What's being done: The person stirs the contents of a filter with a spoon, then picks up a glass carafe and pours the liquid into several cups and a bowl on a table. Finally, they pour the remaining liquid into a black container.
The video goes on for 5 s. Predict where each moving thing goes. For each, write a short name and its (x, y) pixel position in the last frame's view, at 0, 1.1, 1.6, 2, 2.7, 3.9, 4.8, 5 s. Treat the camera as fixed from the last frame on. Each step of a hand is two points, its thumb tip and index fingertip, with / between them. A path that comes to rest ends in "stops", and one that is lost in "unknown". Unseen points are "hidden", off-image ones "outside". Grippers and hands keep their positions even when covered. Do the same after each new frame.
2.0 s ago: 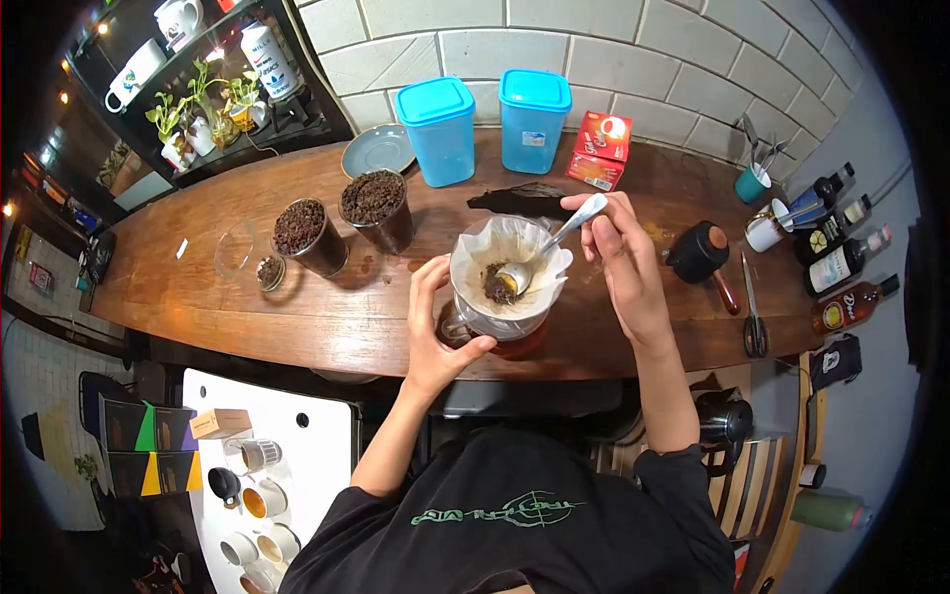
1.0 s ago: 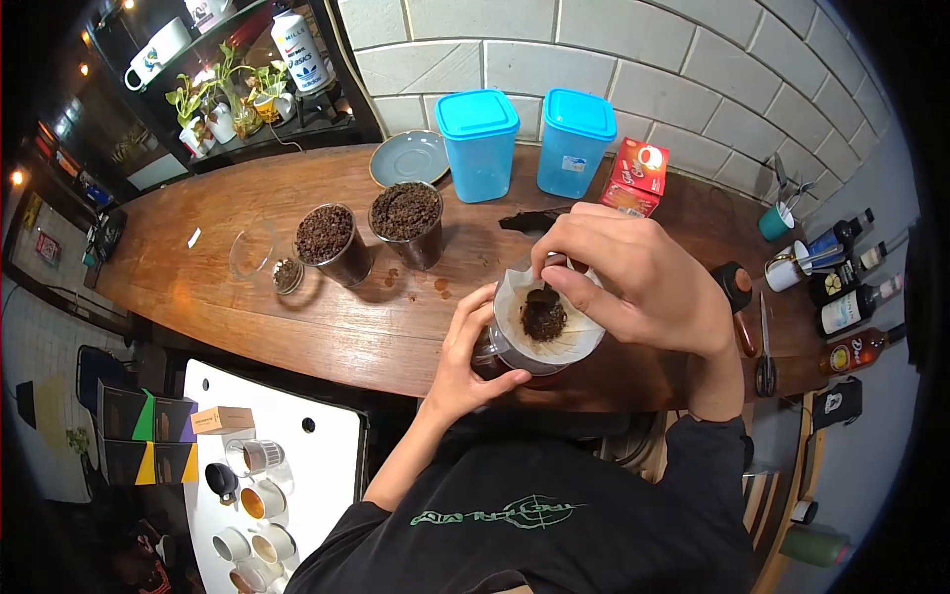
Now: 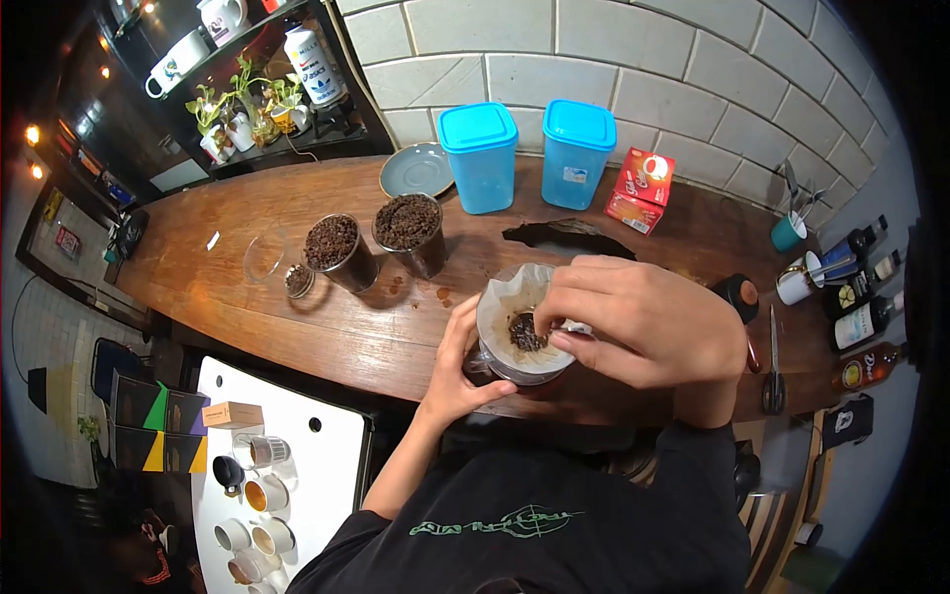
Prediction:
metal spoon: (540, 327) (556, 310) (547, 312) (544, 308) (543, 303) (551, 309) (584, 331) (577, 325)
left hand: (521, 386)/(491, 304) (524, 386)/(493, 307) (519, 387)/(489, 303) (522, 385)/(489, 303) (520, 385)/(491, 304) (511, 381)/(477, 310) stops
right hand: (564, 346)/(557, 329) (568, 292)/(566, 286) (574, 327)/(577, 312) (572, 320)/(576, 304) (562, 312)/(570, 296) (574, 310)/(575, 301) (586, 318)/(575, 311) (588, 304)/(582, 300)

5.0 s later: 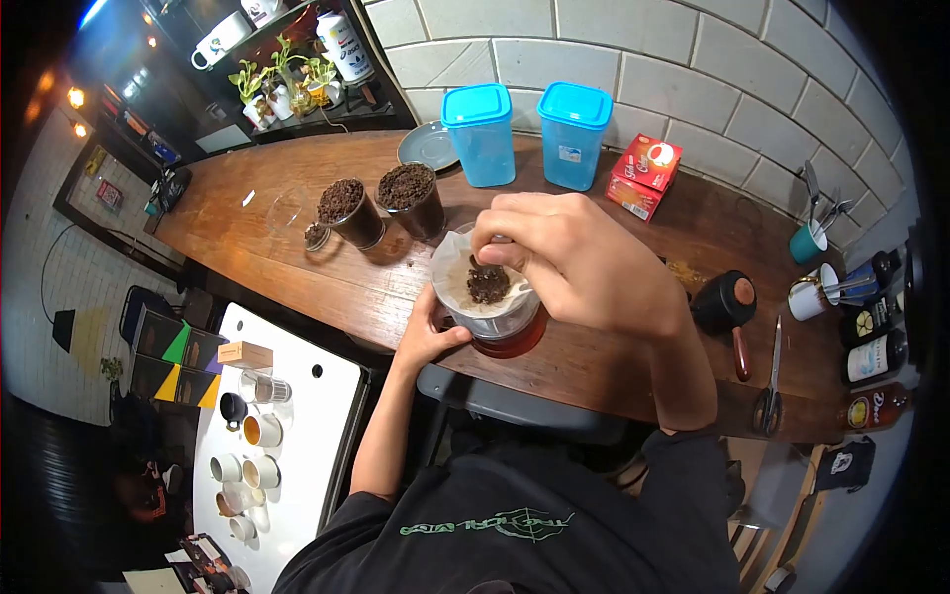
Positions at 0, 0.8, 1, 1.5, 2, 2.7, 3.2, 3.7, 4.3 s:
metal spoon: (487, 267) (464, 269) (469, 260) (469, 255) (470, 271) (465, 254) (463, 269) (467, 268) (468, 258)
right hand: (499, 249)/(494, 245) (491, 270)/(485, 261) (493, 268)/(489, 257) (497, 260)/(491, 245) (498, 269)/(490, 264) (510, 265)/(492, 250) (502, 277)/(491, 264) (505, 273)/(493, 258) (493, 258)/(487, 243)

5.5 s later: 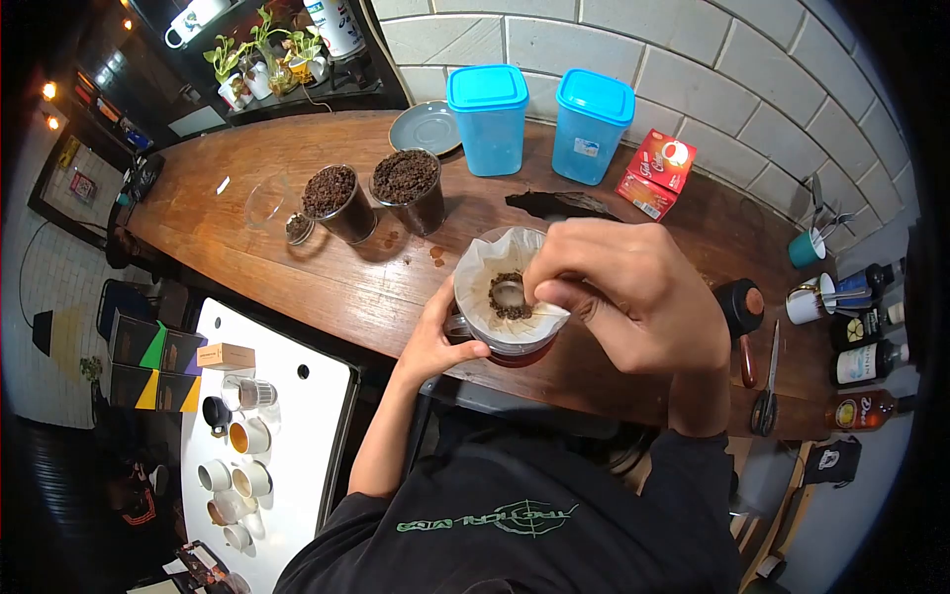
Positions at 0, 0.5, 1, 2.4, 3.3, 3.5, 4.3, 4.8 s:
right hand: (555, 294)/(548, 277) (553, 306)/(539, 287) (561, 286)/(554, 271) (563, 305)/(556, 293) (538, 297)/(547, 283) (546, 279)/(558, 269) (525, 288)/(531, 282) (539, 278)/(548, 268)

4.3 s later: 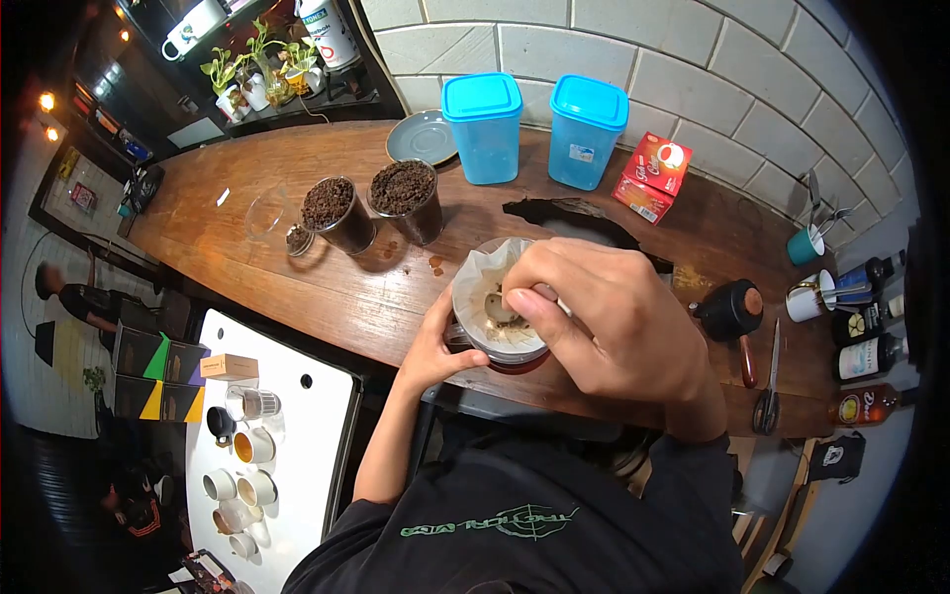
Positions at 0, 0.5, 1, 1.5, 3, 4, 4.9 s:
metal spoon: (505, 303) (514, 294) (525, 275) (513, 308) (516, 315) (522, 251) (512, 284)
right hand: (519, 299)/(524, 293) (532, 289)/(541, 279) (540, 272)/(548, 266) (524, 307)/(525, 295) (547, 329)/(541, 317) (546, 278)/(560, 262) (543, 308)/(541, 295)

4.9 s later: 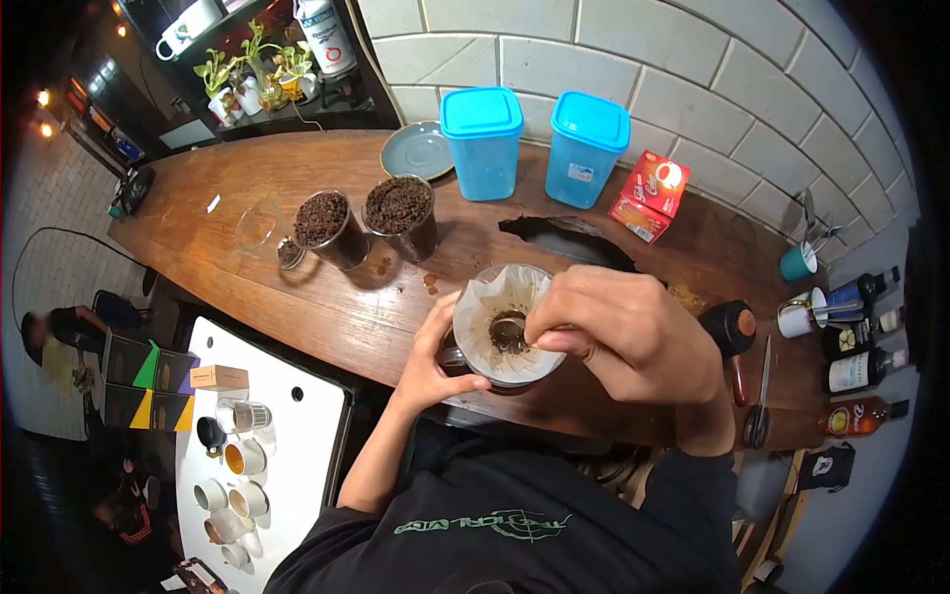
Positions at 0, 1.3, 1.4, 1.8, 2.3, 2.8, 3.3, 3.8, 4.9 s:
metal spoon: (517, 322) (535, 353) (532, 354) (529, 353) (523, 356) (529, 357) (519, 329) (517, 342) (521, 327)
left hand: (494, 386)/(475, 302) (487, 389)/(465, 306) (487, 389)/(466, 306) (489, 389)/(468, 304) (491, 389)/(467, 303) (491, 388)/(468, 304) (489, 387)/(468, 302) (488, 387)/(468, 300) (486, 386)/(453, 295)
right hand: (548, 346)/(546, 335) (565, 381)/(567, 370) (562, 392)/(570, 373) (563, 392)/(558, 376) (560, 382)/(548, 370) (559, 375)/(552, 358) (559, 348)/(554, 341) (549, 349)/(549, 344) (543, 330)/(548, 326)

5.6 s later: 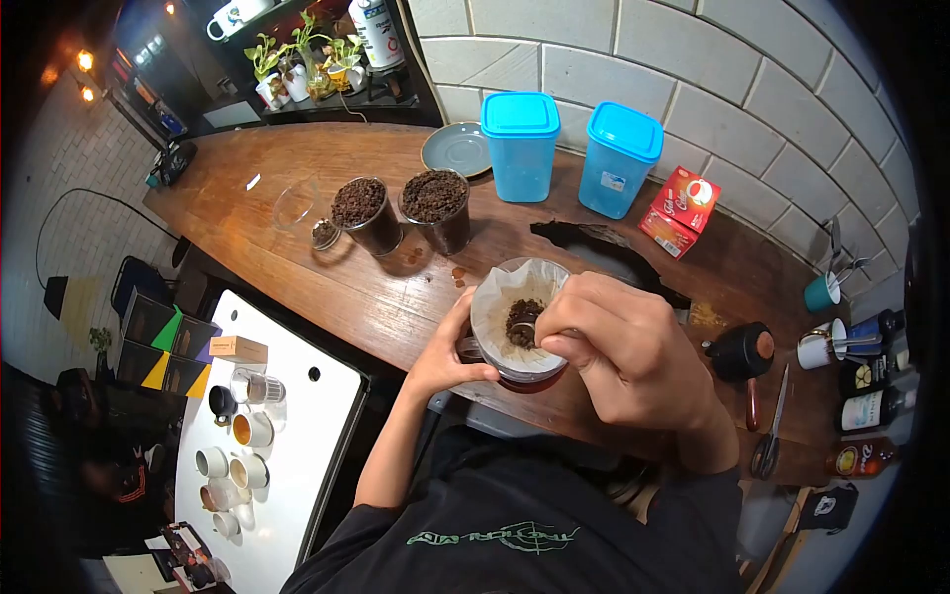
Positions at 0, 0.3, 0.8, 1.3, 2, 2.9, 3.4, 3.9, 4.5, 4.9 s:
metal spoon: (528, 331) (525, 331) (524, 330) (522, 331) (532, 327) (530, 321) (527, 334) (537, 332) (513, 363) (535, 353)
right hand: (557, 339)/(555, 333) (553, 336)/(557, 329) (555, 335)/(552, 326) (553, 339)/(554, 333) (560, 328)/(560, 324) (561, 343)/(549, 326) (556, 348)/(553, 340) (563, 347)/(563, 337) (551, 388)/(540, 372) (561, 369)/(556, 354)

